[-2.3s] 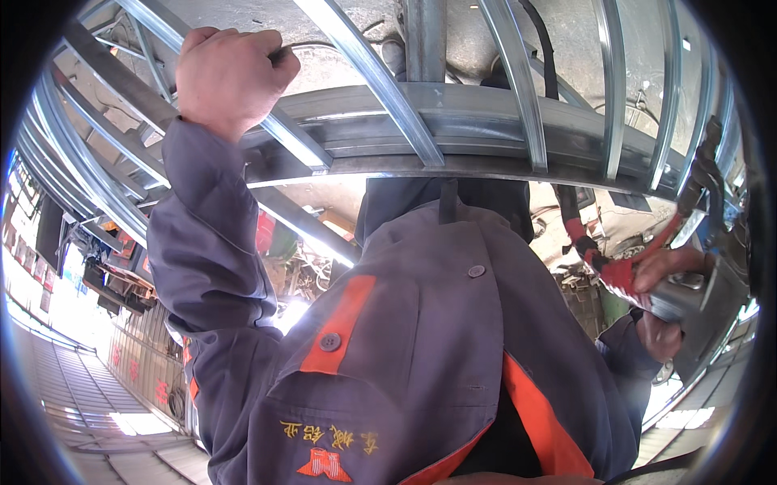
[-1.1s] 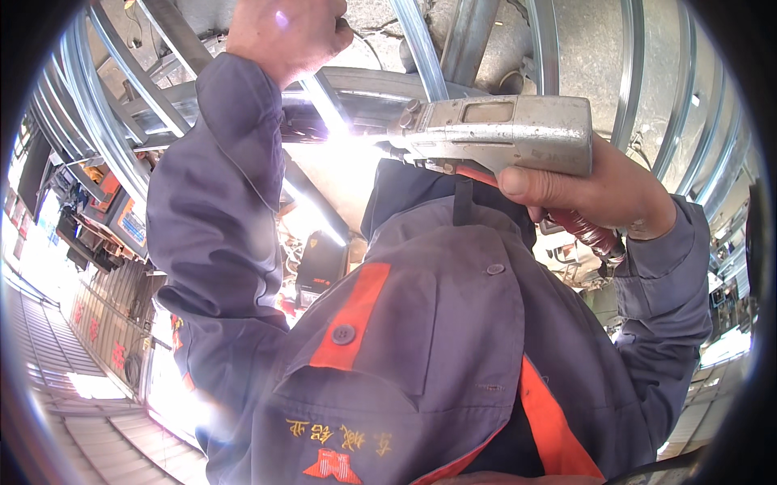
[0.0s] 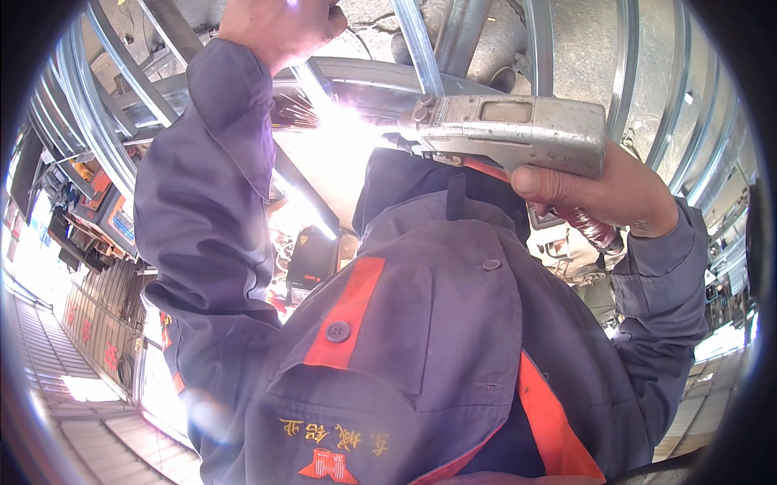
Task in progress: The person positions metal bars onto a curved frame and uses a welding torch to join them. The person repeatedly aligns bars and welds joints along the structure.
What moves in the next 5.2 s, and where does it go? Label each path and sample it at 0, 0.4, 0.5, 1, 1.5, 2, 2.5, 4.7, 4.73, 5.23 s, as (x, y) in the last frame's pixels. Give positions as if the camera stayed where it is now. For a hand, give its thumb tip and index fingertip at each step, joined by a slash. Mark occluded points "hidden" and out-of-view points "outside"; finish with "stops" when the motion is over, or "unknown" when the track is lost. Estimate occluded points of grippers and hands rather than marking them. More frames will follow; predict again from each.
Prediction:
silver handheld welding torch: (510, 131) (536, 140) (573, 154) (638, 202) (623, 208) (590, 161) (585, 157) (667, 231) (665, 230) (633, 201)
left hand: (327, 10)/(311, 18) (330, 11)/(307, 19) (326, 11)/(304, 18) (438, 33)/(424, 31) (427, 35)/(406, 38) (428, 35)/(410, 36) (420, 32)/(407, 38) (535, 71)/(517, 69) (534, 71)/(516, 70) (525, 65)/(508, 66)
right hand: (519, 183)/(497, 153) (553, 196)/(531, 154) (595, 220)/(565, 167) (648, 266)/(623, 203) (629, 262)/(605, 188) (599, 210)/(572, 179) (595, 205)/(570, 175) (670, 275)/(652, 220) (666, 275)/(649, 221) (641, 240)/(617, 206)

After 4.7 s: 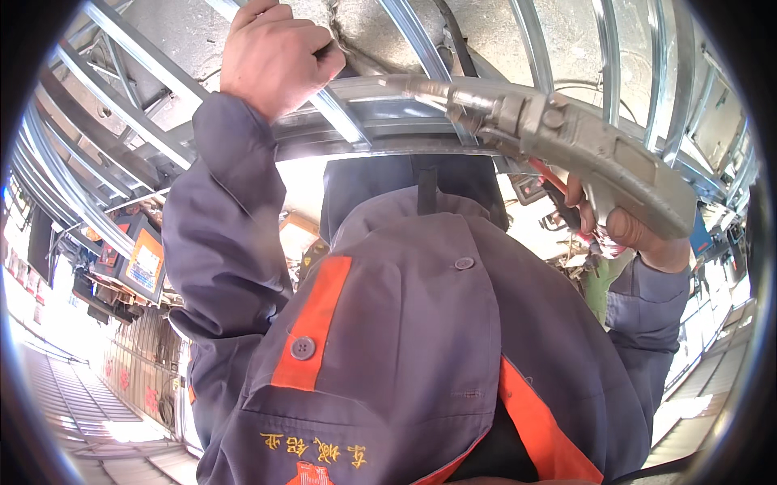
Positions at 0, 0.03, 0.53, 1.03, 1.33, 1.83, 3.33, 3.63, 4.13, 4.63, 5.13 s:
silver handheld welding torch: (595, 154) (591, 155) (516, 130) (500, 120) (500, 119) (510, 118) (661, 169) (641, 177) (602, 156) (594, 136) (589, 130)
left hand: (335, 44)/(310, 55) (333, 44)/(308, 56) (327, 44)/(302, 57) (328, 44)/(302, 55) (328, 45)/(301, 57) (326, 47)/(304, 57) (455, 73)/(433, 66) (450, 74)/(428, 78) (438, 70)/(421, 76) (437, 72)/(425, 75) (434, 76)/(417, 76)
right hand: (610, 226)/(573, 147) (604, 229)/(569, 152) (536, 182)/(508, 147) (519, 171)/(499, 142) (519, 168)/(497, 140) (528, 167)/(506, 136) (672, 217)/(634, 163) (654, 226)/(629, 166) (620, 195)/(581, 155) (612, 179)/(579, 147) (612, 178)/(584, 152)

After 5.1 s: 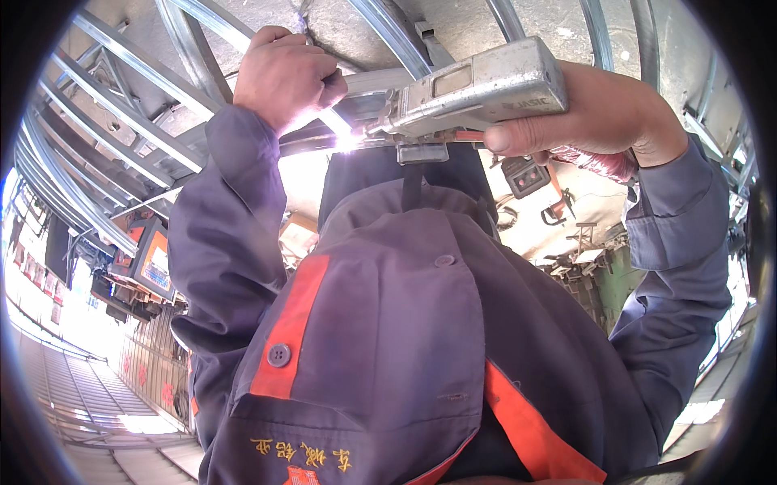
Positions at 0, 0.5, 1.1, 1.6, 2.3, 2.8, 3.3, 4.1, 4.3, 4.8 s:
silver handheld welding torch: (471, 95) (486, 96) (504, 100) (525, 134) (510, 106) (551, 123) (625, 250) (653, 201) (667, 192) (668, 161)
left hand: (327, 79)/(313, 83) (327, 80)/(314, 86) (328, 79)/(315, 84) (332, 68)/(313, 79) (348, 220)/(343, 230) (363, 226)/(356, 237) (382, 156)/(372, 123) (425, 23)/(401, 14) (430, 28)/(408, 12) (430, 36)/(419, 29)
right hand: (496, 148)/(489, 125) (511, 149)/(484, 111) (526, 153)/(498, 120) (544, 190)/(515, 128) (529, 163)/(522, 120) (561, 180)/(547, 136) (597, 284)/(602, 222) (648, 238)/(628, 191) (662, 233)/(642, 181) (670, 218)/(655, 148)

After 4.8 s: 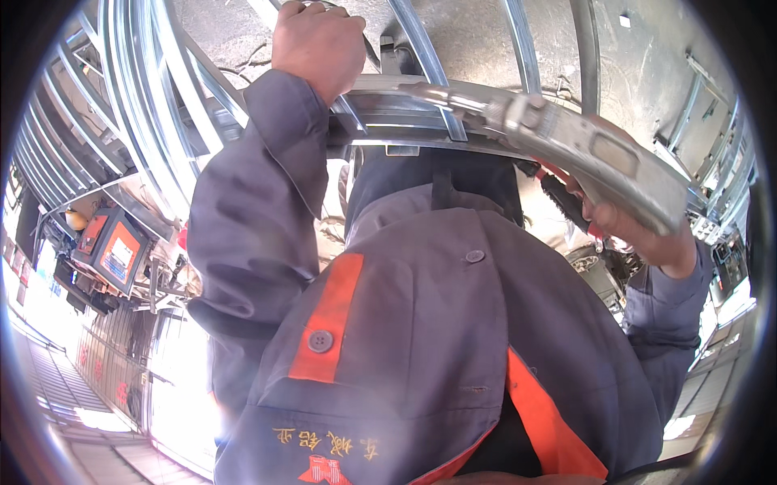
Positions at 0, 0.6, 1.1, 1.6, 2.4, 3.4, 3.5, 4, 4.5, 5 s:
silver handheld welding torch: (589, 152) (497, 94) (490, 97) (495, 99) (508, 104) (698, 144) (712, 176) (700, 245) (721, 240) (673, 189)
left hand: (354, 44)/(346, 38) (349, 48)/(350, 35) (356, 51)/(348, 44) (356, 53)/(351, 42) (362, 52)/(356, 38) (115, 49)/(126, 26) outside (529, 49)/(525, 34) (527, 52)/(507, 50) (492, 37)/(514, 2)
right hand: (590, 215)/(575, 141) (516, 132)/(494, 120) (507, 138)/(489, 126) (510, 143)/(495, 131) (521, 148)/(509, 138) (707, 208)/(664, 156) (718, 232)/(686, 186) (698, 275)/(688, 245) (713, 268)/(700, 233) (691, 210)/(662, 195)

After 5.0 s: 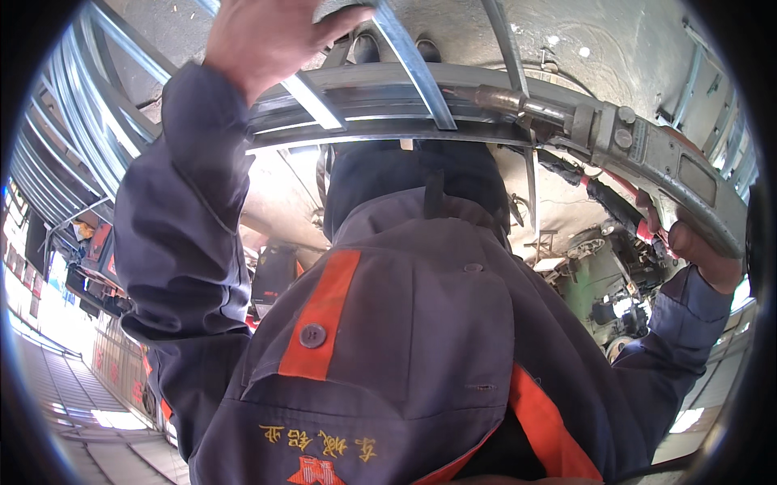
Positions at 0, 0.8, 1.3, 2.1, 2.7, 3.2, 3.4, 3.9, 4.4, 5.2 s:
silver handheld welding torch: (662, 164) (483, 91) (473, 84) (488, 87) (546, 99) (638, 151) (626, 148) (592, 120) stops
left hand: (346, 9)/outside (283, 39)/(272, 43) (280, 37)/(270, 49) (283, 34)/(270, 48) (280, 41)/(270, 45) (449, 29)/(435, 28) (426, 39)/(404, 42) (410, 43)/(394, 45) (417, 40)/(399, 44) (419, 44)/(396, 46)
right hand: (686, 194)/(648, 174) (504, 144)/(481, 96) (499, 141)/(475, 99) (500, 142)/(496, 102) (560, 159)/(545, 112) (650, 205)/(630, 150) (642, 196)/(613, 140) (618, 171)/(588, 137) stops

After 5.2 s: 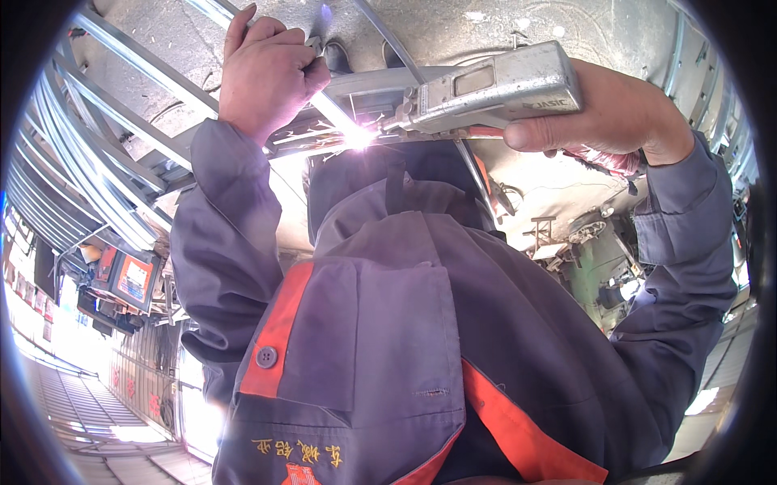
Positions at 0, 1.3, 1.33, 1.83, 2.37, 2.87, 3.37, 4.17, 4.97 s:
silver handheld welding torch: (488, 92) (689, 180) (691, 187) (678, 289) (688, 344) (731, 337) (735, 264) (674, 82) (713, 213)
left hand: (322, 63)/(304, 70) (270, 169)/(266, 163) (289, 180)/(286, 174) (379, 213)/(368, 214) (408, 205)/(406, 193) (424, 159)/(420, 149) (448, 174)/(438, 169) (452, 199)/(445, 193) (324, 111)/(309, 102)
right hand: (509, 144)/(502, 110) (669, 207)/(651, 150) (669, 211)/(653, 153) (665, 282)/(651, 253) (675, 369)/(683, 348) (727, 335)/(727, 345) unknown

